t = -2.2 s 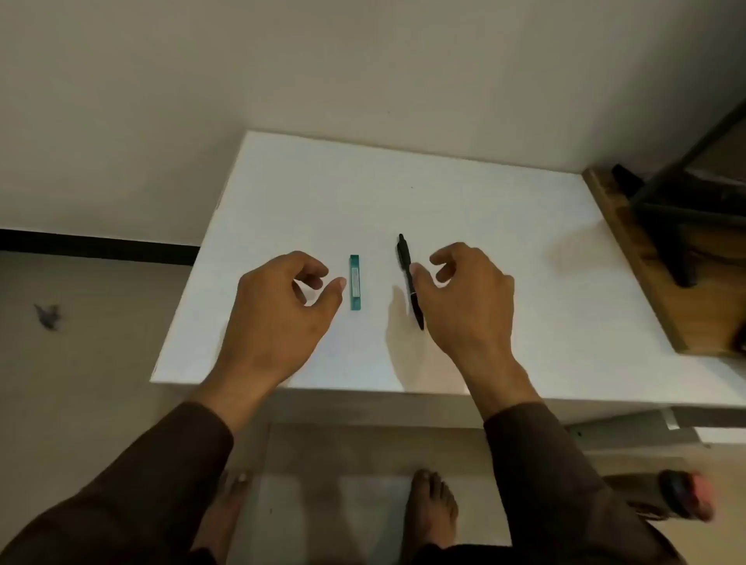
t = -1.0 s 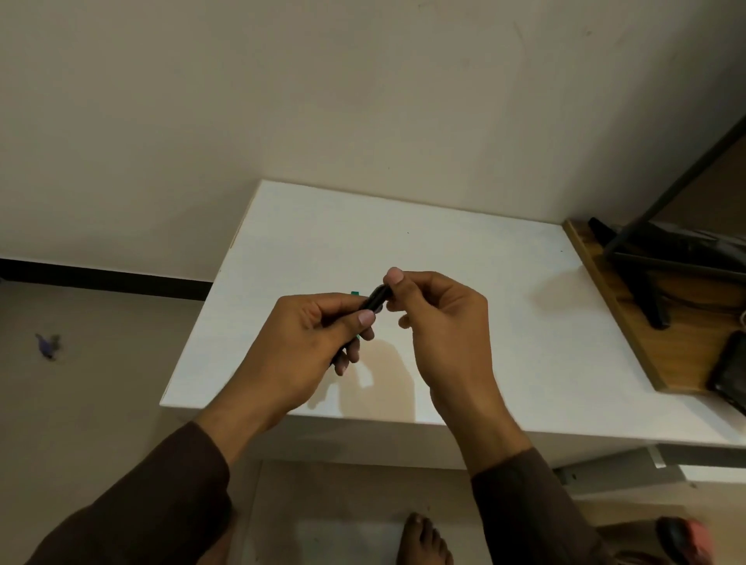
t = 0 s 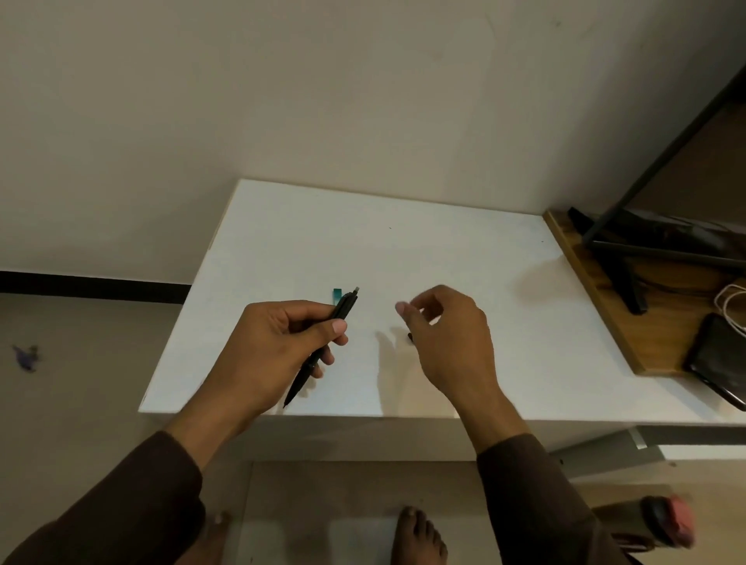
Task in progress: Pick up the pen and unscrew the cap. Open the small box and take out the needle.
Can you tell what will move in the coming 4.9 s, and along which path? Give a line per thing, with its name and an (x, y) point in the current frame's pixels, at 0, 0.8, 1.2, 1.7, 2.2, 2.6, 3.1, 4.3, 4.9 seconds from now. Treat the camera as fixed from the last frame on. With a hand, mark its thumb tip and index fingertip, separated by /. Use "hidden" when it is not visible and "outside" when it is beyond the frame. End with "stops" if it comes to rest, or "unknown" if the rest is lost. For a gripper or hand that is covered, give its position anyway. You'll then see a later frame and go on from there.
black mechanical pencil: (319, 348) (326, 321) (314, 335) (304, 344) (296, 339) (312, 341) (373, 345) (368, 348) (368, 348)
teal lead case: (337, 298) (337, 298) (337, 298) (337, 298) (337, 298) (337, 298) (337, 298) (346, 293) (348, 317)
tiny grey eraser plug: (357, 290) hidden hidden (388, 343) stops
teal case cap: (337, 292) (337, 292) (337, 292) (337, 292) (337, 292) (337, 292) (337, 292) (357, 260) (328, 287)
left hand: (335, 323)/(349, 321) (336, 312)/(352, 314) (326, 311)/(344, 315) (315, 313)/(325, 309) (308, 311)/(310, 302) (312, 309)/(312, 307) (335, 319)/(324, 324) (350, 321)/(327, 313) (313, 279)/(324, 278)
right hand: (401, 299)/(409, 307) (375, 283)/(365, 290) (405, 283)/(395, 290) (390, 330)/(400, 339) (412, 304)/(404, 316) (307, 326)/(313, 329) (369, 333)/(376, 344) (355, 277)/(349, 274) (338, 294)/(327, 293)

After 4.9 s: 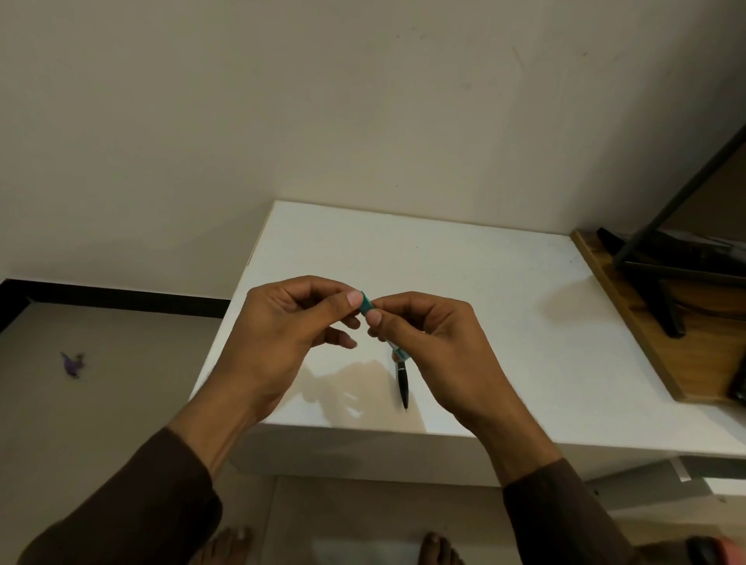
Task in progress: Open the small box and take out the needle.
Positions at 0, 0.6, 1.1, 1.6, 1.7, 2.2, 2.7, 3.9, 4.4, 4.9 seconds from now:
teal lead case: (386, 332) (394, 327) (400, 307) (395, 307) (395, 308) (395, 310) (392, 312) (389, 309) (394, 303) (398, 299)
teal case cap: (364, 303) (323, 351) hidden hidden hidden hidden hidden hidden hidden (315, 351)
pair of short pencil leads: hidden hidden hidden hidden hidden hidden hidden hidden (366, 305) (360, 286)
left hand: (352, 295)/(360, 294) (318, 338)/(322, 344) (355, 311)/(367, 301) (357, 315)/(370, 306) (358, 314)/(370, 307) (363, 321)/(374, 314) (360, 319)/(375, 313) (361, 323)/(375, 313) (351, 309)/(366, 307) (339, 289)/(350, 292)
right hand: (374, 311)/(363, 309) (389, 312)/(379, 306) (394, 303)/(390, 294) (389, 306)/(381, 293) (389, 306)/(381, 293) (390, 308)/(378, 299) (386, 314)/(373, 304) (391, 312)/(376, 303) (395, 303)/(385, 286) (399, 297)/(389, 283)

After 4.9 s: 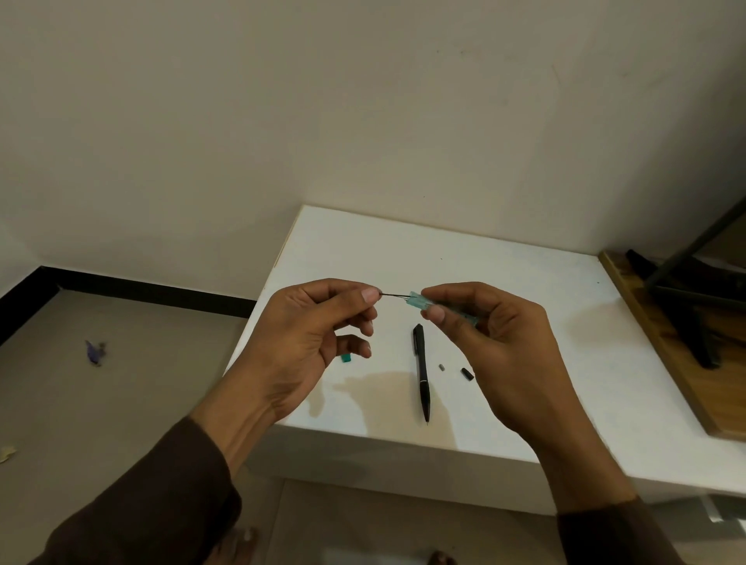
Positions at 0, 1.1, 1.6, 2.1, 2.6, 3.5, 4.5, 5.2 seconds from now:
teal lead case: (442, 310) (429, 316) (426, 317) (428, 316) (432, 307) (438, 312) (429, 317) (424, 317)
pair of short pencil leads: (394, 295) (390, 292) (391, 296) (379, 282) (388, 327) (375, 379) stops
left hand: (375, 296)/(383, 299) (372, 289)/(378, 296) (364, 287)/(381, 291) (358, 277)/(361, 284) (369, 313)/(368, 321) (362, 356)/(357, 351) (383, 333)/(398, 331) (350, 293)/(355, 296)
right hand: (432, 308)/(423, 293) (423, 312)/(419, 302) (423, 314)/(417, 303) (426, 315)/(422, 303) (434, 311)/(427, 306) (437, 313)/(436, 305) (420, 318)/(414, 309) (425, 318)/(419, 302)

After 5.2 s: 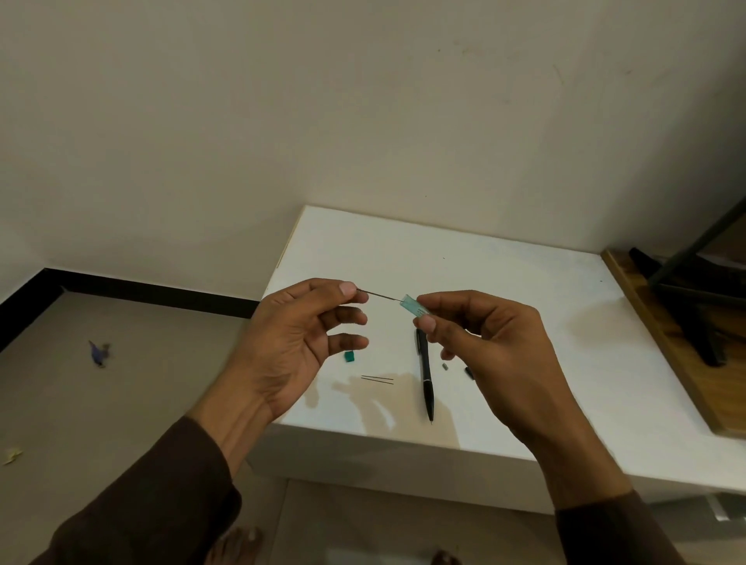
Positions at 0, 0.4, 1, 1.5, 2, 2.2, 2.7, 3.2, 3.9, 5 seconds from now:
teal lead case: (427, 317) (423, 317) (418, 321) (425, 322) (397, 319) (391, 319) (370, 305) (316, 307) (347, 319) (364, 318)
teal case cap: (349, 356) (349, 356) (349, 356) (349, 356) (349, 356) (349, 356) (349, 356) (354, 328) (362, 287) (380, 298)
thin pencil lead: (378, 295) (377, 290) (383, 290) (334, 275) (396, 376) (391, 374) (384, 358) (321, 354) (345, 371) (356, 374)
left hand: (353, 293)/(357, 295) (349, 287)/(358, 284) (354, 280)/(365, 280) (302, 258)/(310, 262) (380, 339)/(390, 345) (375, 338)/(385, 343) (361, 316)/(370, 323) (305, 320)/(311, 329) (333, 333)/(338, 341) (347, 337)/(349, 346)
right hand: (428, 318)/(422, 301) (423, 319)/(418, 305) (419, 323)/(413, 309) (425, 323)/(423, 309) (399, 321)/(401, 313) (392, 322)/(392, 316) (374, 326)/(374, 334) (355, 339)/(347, 334) (377, 279)/(372, 276) (389, 291)/(382, 287)

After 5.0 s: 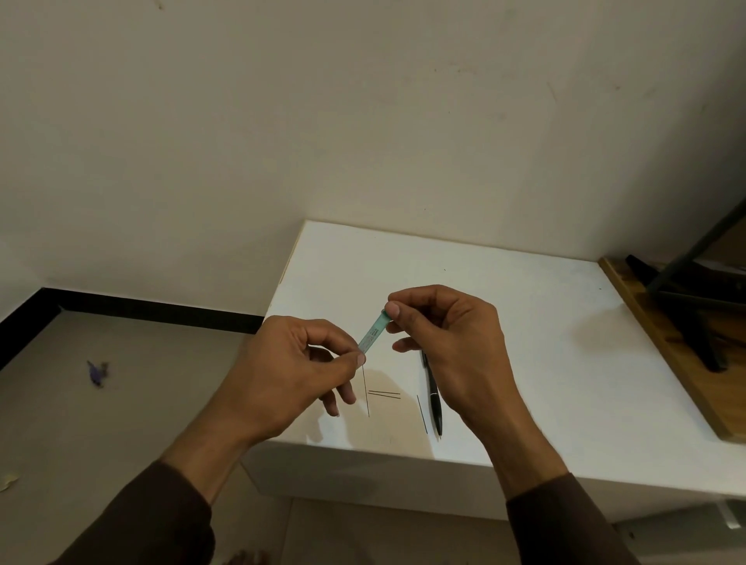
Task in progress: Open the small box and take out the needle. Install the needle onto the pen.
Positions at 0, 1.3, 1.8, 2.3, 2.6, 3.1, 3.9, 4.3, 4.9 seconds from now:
black mechanical pencil: (432, 390) (432, 390) (432, 390) (432, 390) (432, 390) (456, 372) (383, 353) (379, 354) (405, 355)
teal lead case: (373, 334) (352, 372) (349, 381) (350, 395) stops
teal case cap: (388, 313) (362, 341) (356, 355) hidden hidden hidden hidden hidden hidden
thin pencil lead: (366, 390) (337, 375) (339, 380) (382, 393) (373, 407) (384, 404) (392, 368) (392, 366) (444, 283)
left hand: (356, 353)/(358, 362) (325, 351)/(328, 368) (328, 353)/(328, 368) (370, 357)/(370, 369) (371, 366)/(365, 378) (378, 362)/(382, 373) (376, 329)/(388, 332) (376, 327)/(388, 328) (387, 352)/(393, 314)
right hand: (396, 306)/(389, 302) (366, 344)/(362, 338) (361, 343)/(361, 340) (406, 352)/(403, 360) (444, 357)/(451, 370) (431, 362)/(447, 384) (400, 340)/(397, 335) (393, 357)/(393, 341) (458, 280)/(472, 255)

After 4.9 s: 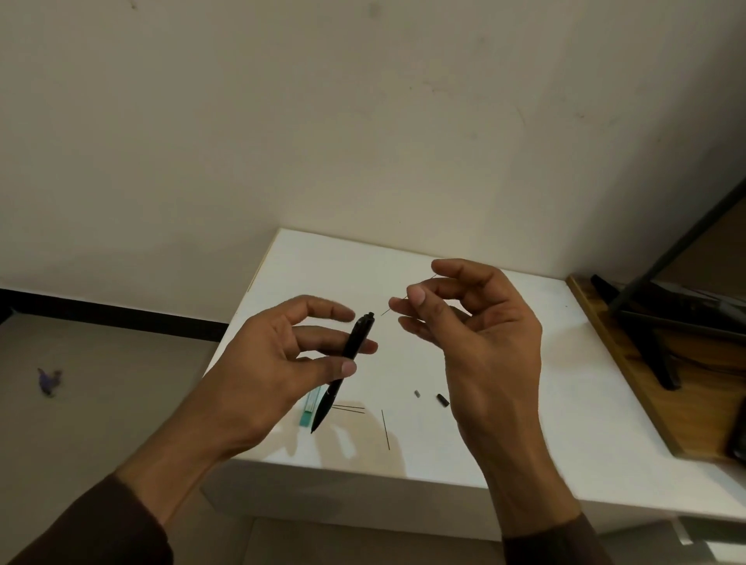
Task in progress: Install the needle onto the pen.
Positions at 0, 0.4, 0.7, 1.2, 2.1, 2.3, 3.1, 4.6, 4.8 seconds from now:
black mechanical pencil: (343, 372) (339, 371) (336, 370) (334, 371) (330, 375) (330, 374) (325, 373) stops
tiny grey eraser plug: (417, 394) (417, 394) (417, 394) (417, 394) (417, 394) (417, 394) (417, 394) hidden (402, 340)
thin pencil lead: (404, 297) (400, 300) (395, 302) (390, 306) (386, 313) hidden hidden hidden hidden
left hand: (347, 366)/(354, 326) (349, 365)/(365, 337) (347, 363)/(364, 334) (344, 363)/(361, 336) (346, 364)/(363, 337) (347, 363)/(363, 337) (345, 358)/(361, 329) (333, 363)/(347, 332) (338, 361)/(350, 330)
right hand: (419, 294)/(433, 270) (417, 292)/(436, 275) (417, 292)/(436, 274) (414, 293)/(434, 275) (397, 303)/(407, 284) (393, 306)/(397, 293) (388, 318)/(373, 305) (416, 381)/(412, 384) (408, 326)/(406, 328)

